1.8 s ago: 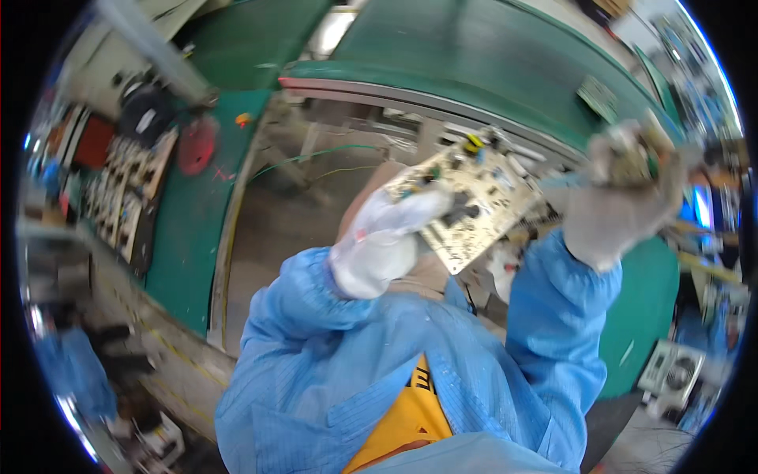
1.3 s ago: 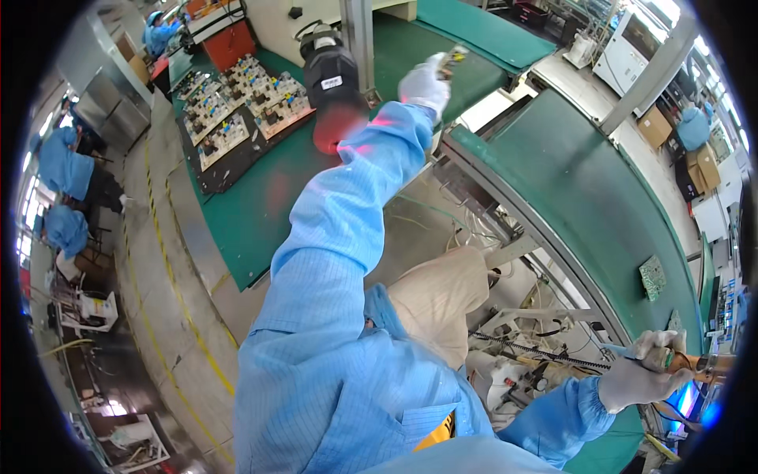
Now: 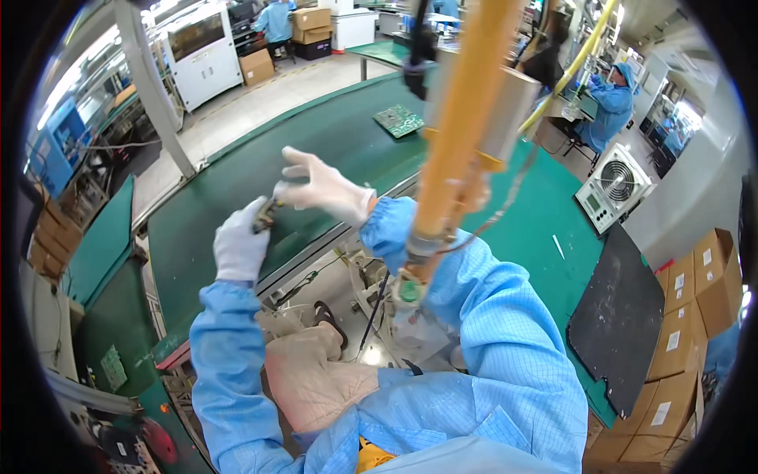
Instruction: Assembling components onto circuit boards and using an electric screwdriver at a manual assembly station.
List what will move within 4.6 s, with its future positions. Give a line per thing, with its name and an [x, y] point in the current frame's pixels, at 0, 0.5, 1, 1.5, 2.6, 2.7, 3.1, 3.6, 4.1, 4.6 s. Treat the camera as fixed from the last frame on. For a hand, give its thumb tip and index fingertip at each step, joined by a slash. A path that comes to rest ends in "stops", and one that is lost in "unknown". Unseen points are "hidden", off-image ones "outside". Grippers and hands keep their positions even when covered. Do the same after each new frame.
cream and green circuit board: [268, 213] [218, 343] [186, 442] [183, 450] [209, 402] [235, 388] [309, 351] [315, 354] [309, 360] [314, 364]
orange glue dispenser with blue nozzle: [412, 284] [372, 223] [349, 211] [355, 202] [318, 230] [284, 263] [293, 265] [305, 263] [306, 244] [307, 244]
left hand: [263, 222]/[256, 195] [205, 370]/[204, 349] [190, 464]/[185, 450] [186, 470]/[179, 459] [212, 425]/[203, 402] [240, 406]/[228, 376] [321, 371]/[304, 332] [329, 369]/[309, 330] [312, 382]/[305, 356] [304, 381]/[306, 356]
right hand: [312, 182]/[294, 153] [364, 183]/[330, 170] [356, 146]/[334, 133] [364, 141]/[338, 129] [330, 154]/[301, 148] [297, 178]/[262, 174] [294, 202]/[241, 207] [295, 218]/[248, 231] [299, 194]/[255, 207] [273, 212]/[250, 222]

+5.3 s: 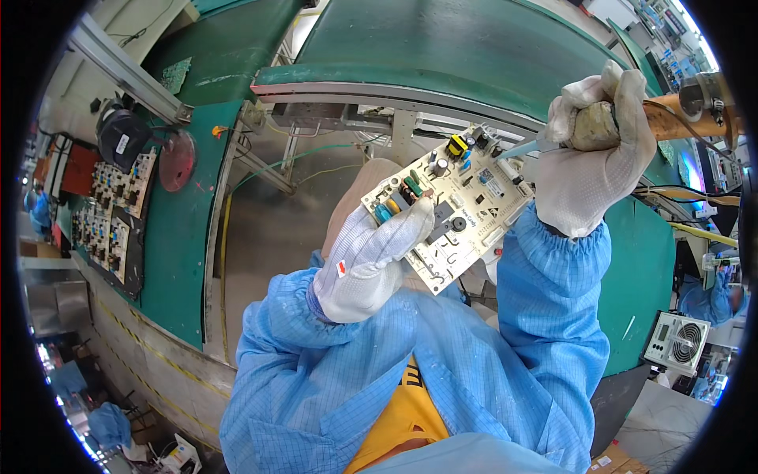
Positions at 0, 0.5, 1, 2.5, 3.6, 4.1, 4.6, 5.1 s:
cream and green circuit board: [448, 207] [437, 198] [430, 192] [188, 70] stops
cream and green circuit board: [667, 153] hidden hidden [601, 90] [249, 122] [177, 198] [169, 191] [176, 189]
orange glue dispenser with blue nozzle: [596, 126] [608, 137] [607, 133] [625, 232] [650, 186] [643, 168] [644, 164] [634, 160]
left hand: [417, 246]/[424, 195] [409, 218]/[409, 178] [390, 194]/[402, 172] [316, 43]/[297, 19] [245, 128]/[250, 107] [172, 209]/[173, 196] [158, 205]/[163, 189] [172, 200]/[178, 181]
right hand: [640, 100]/[597, 60] [667, 127]/[612, 74] [655, 117]/[608, 71] [616, 117]/[614, 104] [709, 221]/[684, 136] [675, 152]/[658, 108] [676, 148]/[655, 107] [675, 144]/[654, 100]

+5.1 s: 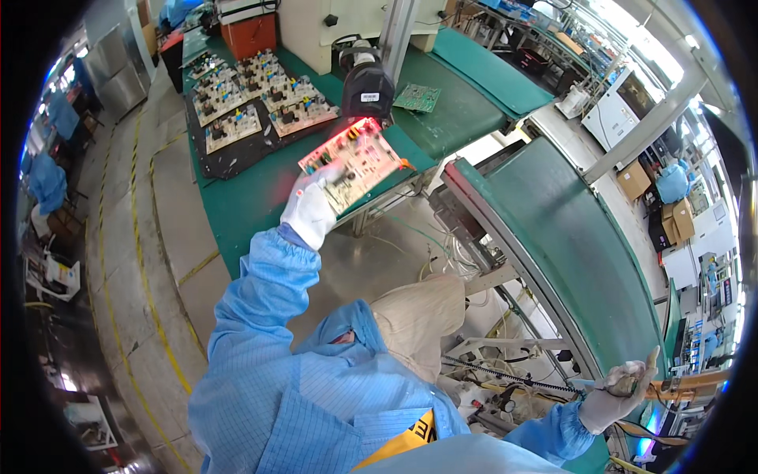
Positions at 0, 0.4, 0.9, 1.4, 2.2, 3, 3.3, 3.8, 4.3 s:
cream and green circuit board: [351, 165] [485, 260] [545, 319] [544, 321] [541, 332] [537, 327] [537, 336] [526, 320] [519, 333]
orange glue dispenser with blue nozzle: [623, 382] [625, 341] [622, 329] [623, 326] [617, 335] [620, 325] [619, 332] [624, 327] [620, 332]
left hand: [337, 167]/[350, 159] [477, 263]/[492, 246] [529, 319]/[542, 311] [535, 323]/[545, 311] [523, 341]/[534, 333] [525, 329]/[534, 314] [525, 337]/[537, 321] [517, 315]/[529, 311] [503, 323]/[513, 314]
right hand: [654, 378]/[658, 350] [660, 337]/[661, 306] [659, 322]/[656, 289] [662, 319]/[655, 279] [655, 325]/[645, 291] [656, 311]/[644, 285] [655, 328]/[644, 307] [661, 326]/[645, 303] [655, 323]/[641, 306]

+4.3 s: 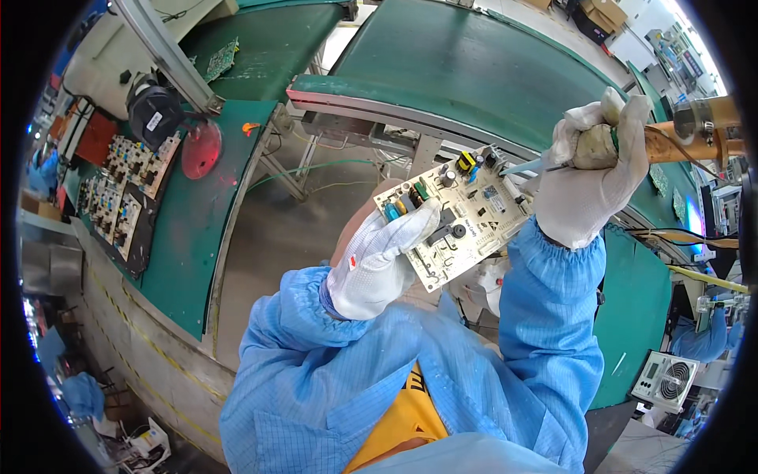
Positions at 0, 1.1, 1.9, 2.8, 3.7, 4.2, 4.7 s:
cream and green circuit board: [454, 218] [455, 213] [444, 204] [336, 77] [235, 65] stops
orange glue dispenser with blue nozzle: [597, 146] [603, 142] [605, 166] [631, 171] [639, 267] stops
left hand: [425, 217]/[438, 196] [422, 206]/[437, 190] [398, 192]/[426, 179] [342, 94]/[344, 74] [318, 73]/[300, 42] [371, 128]/[369, 87] [370, 165]/[369, 124]
right hand: [641, 116]/[602, 99] [667, 141]/[603, 100] [655, 152]/[608, 107] [691, 192]/[645, 135] [644, 195]/[655, 176] [639, 175]/[654, 164] [646, 168]/[650, 165]

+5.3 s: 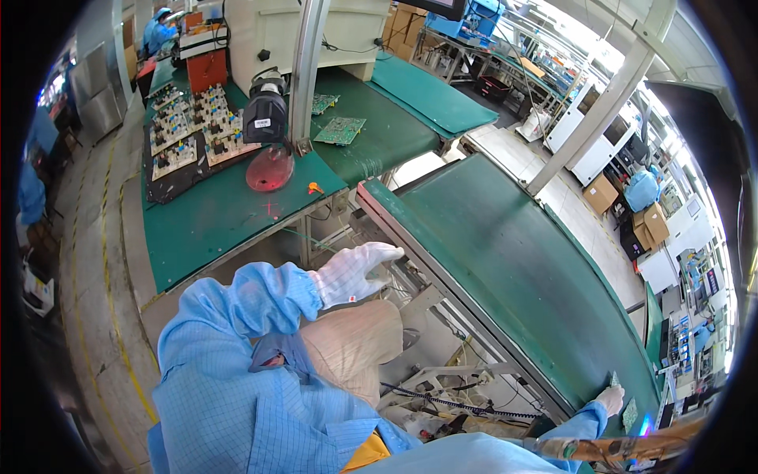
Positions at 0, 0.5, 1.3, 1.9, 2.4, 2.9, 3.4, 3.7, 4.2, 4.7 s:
cream and green circuit board: [615, 382] [556, 304] [379, 219] [254, 203] [254, 191] [258, 187] [392, 276] [441, 322] [449, 328] [442, 342]
orange glue dispenser with blue nozzle: [557, 448] [557, 448] [590, 412] [594, 409] [580, 415] [580, 402] [563, 353] [554, 338] [553, 338] [552, 331]
left hand: [384, 282]/[398, 252] [507, 318]/[535, 285] [368, 217]/[378, 204] [243, 195]/[258, 194] [238, 184]/[251, 182] [240, 182]/[254, 178] [384, 276]/[412, 256] [434, 322]/[458, 290] [440, 340]/[461, 301] [432, 352]/[451, 315]
right hand: [614, 387]/[613, 390] [565, 318]/[568, 299] [654, 434]/[652, 383] [604, 395]/[637, 382] [627, 397]/[635, 366] [622, 389]/[630, 356] [607, 339]/[604, 297] [607, 323]/[596, 280] [607, 326]/[595, 282] [606, 322]/[583, 277]

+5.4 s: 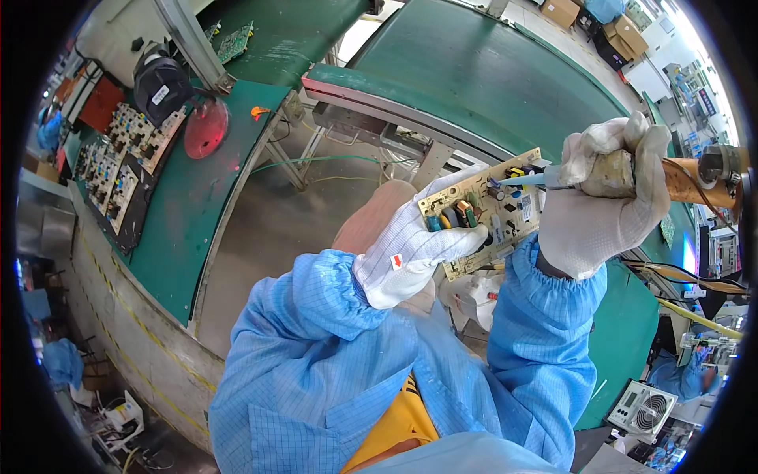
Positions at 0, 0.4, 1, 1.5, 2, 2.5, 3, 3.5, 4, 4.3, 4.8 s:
cream and green circuit board: [486, 212] [476, 214] [470, 226] [463, 218] [461, 219] [449, 205] [429, 167] [292, 19] [257, 42] stops
cream and green circuit board: [668, 229] [668, 229] [668, 229] [668, 229] [668, 229] [668, 229] [668, 229] [668, 229] [668, 229] [663, 216] [651, 202]
orange glue dispenser with blue nozzle: [610, 174] [619, 176] [617, 168] [623, 176] [623, 172] [616, 181] [626, 188] [658, 256] [635, 313] stops
left hand: [479, 233]/[479, 180] [468, 226]/[468, 178] [454, 232]/[453, 196] [437, 238]/[442, 193] [426, 240]/[436, 190] [417, 241]/[426, 190] [394, 190]/[412, 164] [286, 36]/[284, 15] [464, 102]/[474, 67] [483, 121]/[491, 88] [483, 123]/[486, 89]
right hand: [669, 158]/[629, 113] [686, 178]/[639, 129] [657, 144]/[625, 124] [667, 159]/[630, 127] [676, 168]/[639, 136] [668, 169]/[628, 130] [699, 205]/[663, 157] [690, 233]/[673, 199] [636, 224]/[650, 229] [648, 219]/[665, 217] [637, 187]/[646, 187]

